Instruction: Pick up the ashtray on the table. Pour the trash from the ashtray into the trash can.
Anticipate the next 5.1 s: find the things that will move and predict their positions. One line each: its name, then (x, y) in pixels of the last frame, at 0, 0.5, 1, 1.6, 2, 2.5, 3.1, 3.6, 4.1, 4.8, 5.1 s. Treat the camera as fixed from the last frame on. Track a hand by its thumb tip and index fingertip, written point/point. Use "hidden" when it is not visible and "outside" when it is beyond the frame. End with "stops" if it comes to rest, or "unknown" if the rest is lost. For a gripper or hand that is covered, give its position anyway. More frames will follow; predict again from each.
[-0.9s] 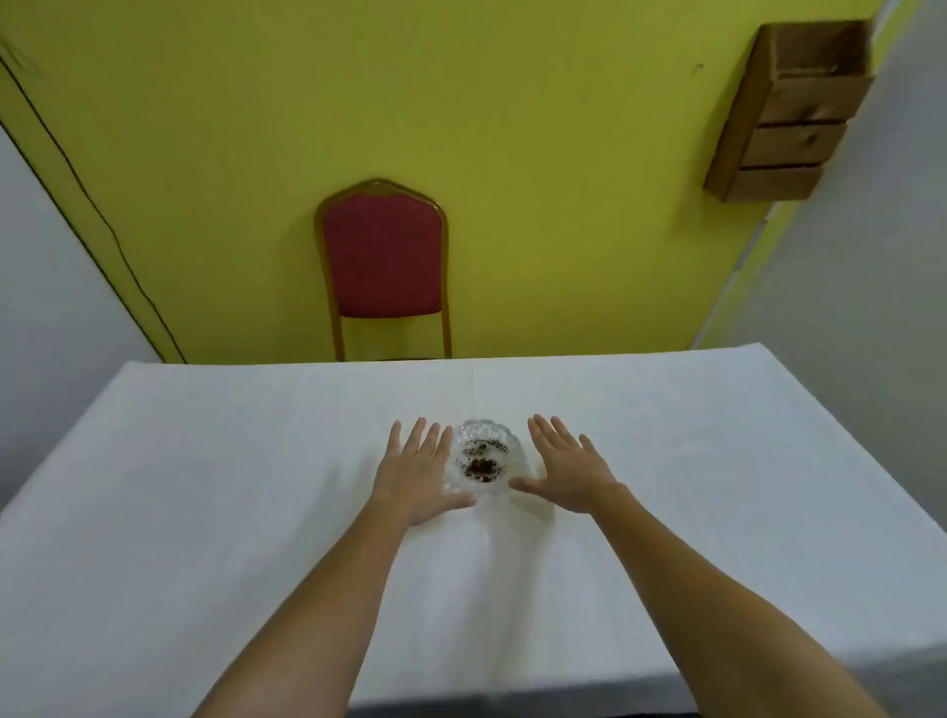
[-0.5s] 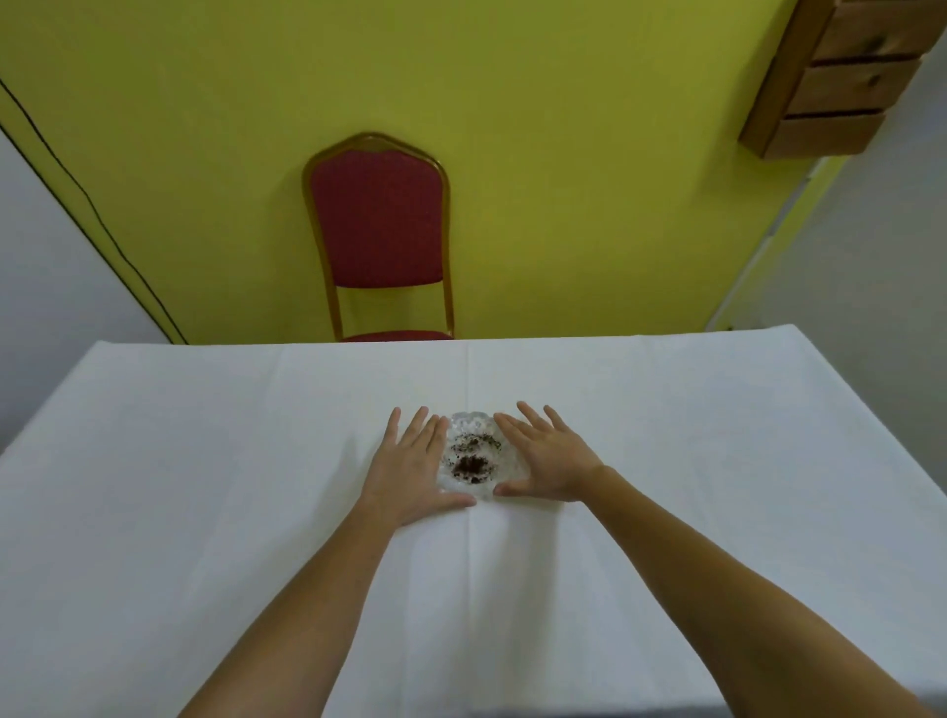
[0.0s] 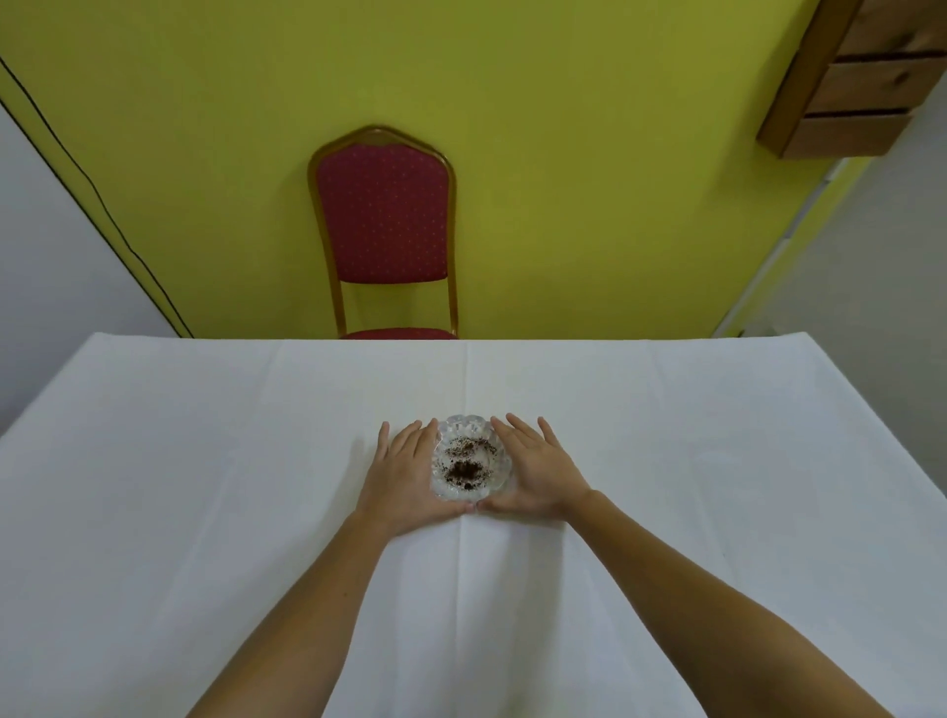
clear glass ashtray: (471, 457) (512, 435) (701, 539) outside outside outside outside outside outside outside outside
left hand: (482, 508)/(433, 416) (511, 488)/(478, 383) (667, 616)/(676, 458) outside outside outside outside outside outside outside outside
right hand: (473, 501)/(493, 415) (509, 483)/(546, 391) (671, 600)/(784, 516) outside outside outside outside outside outside outside outside

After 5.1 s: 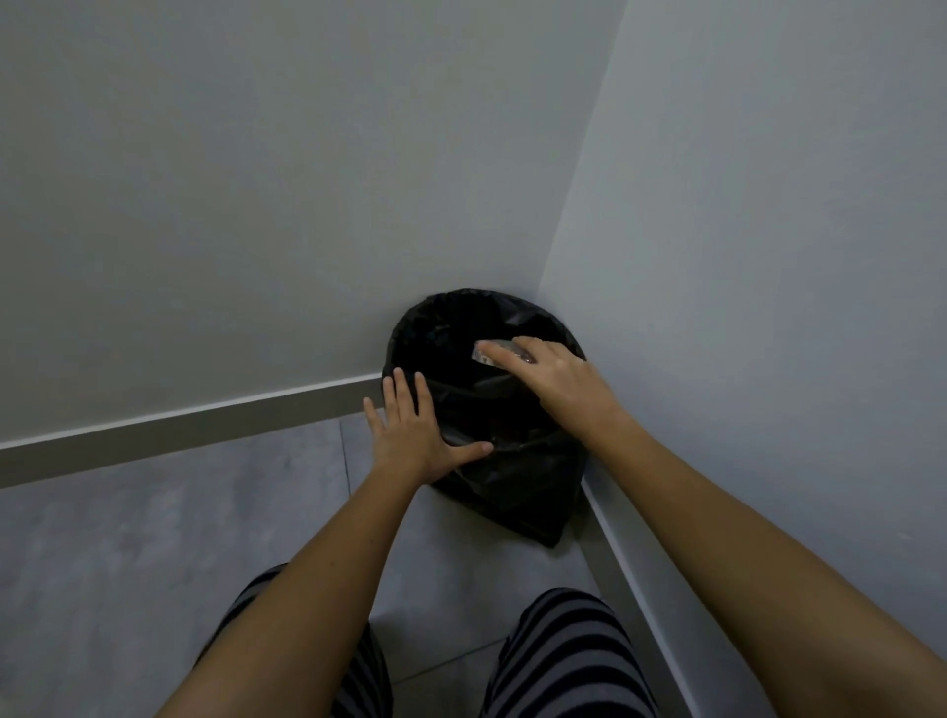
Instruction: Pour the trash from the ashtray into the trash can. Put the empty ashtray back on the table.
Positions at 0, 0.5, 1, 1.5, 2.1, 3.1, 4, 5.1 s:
clear glass ashtray: (503, 355) (533, 406) (540, 414) (540, 393) (522, 389) outside hidden hidden
left hand: (490, 446)/(417, 370) (495, 446)/(417, 372) (498, 446)/(416, 376) (500, 445)/(416, 377) (505, 444)/(421, 375) outside unknown
right hand: (536, 377)/(489, 340) (546, 408)/(530, 395) (546, 412)/(532, 400) (548, 396)/(535, 386) (547, 390)/(533, 377) outside unknown

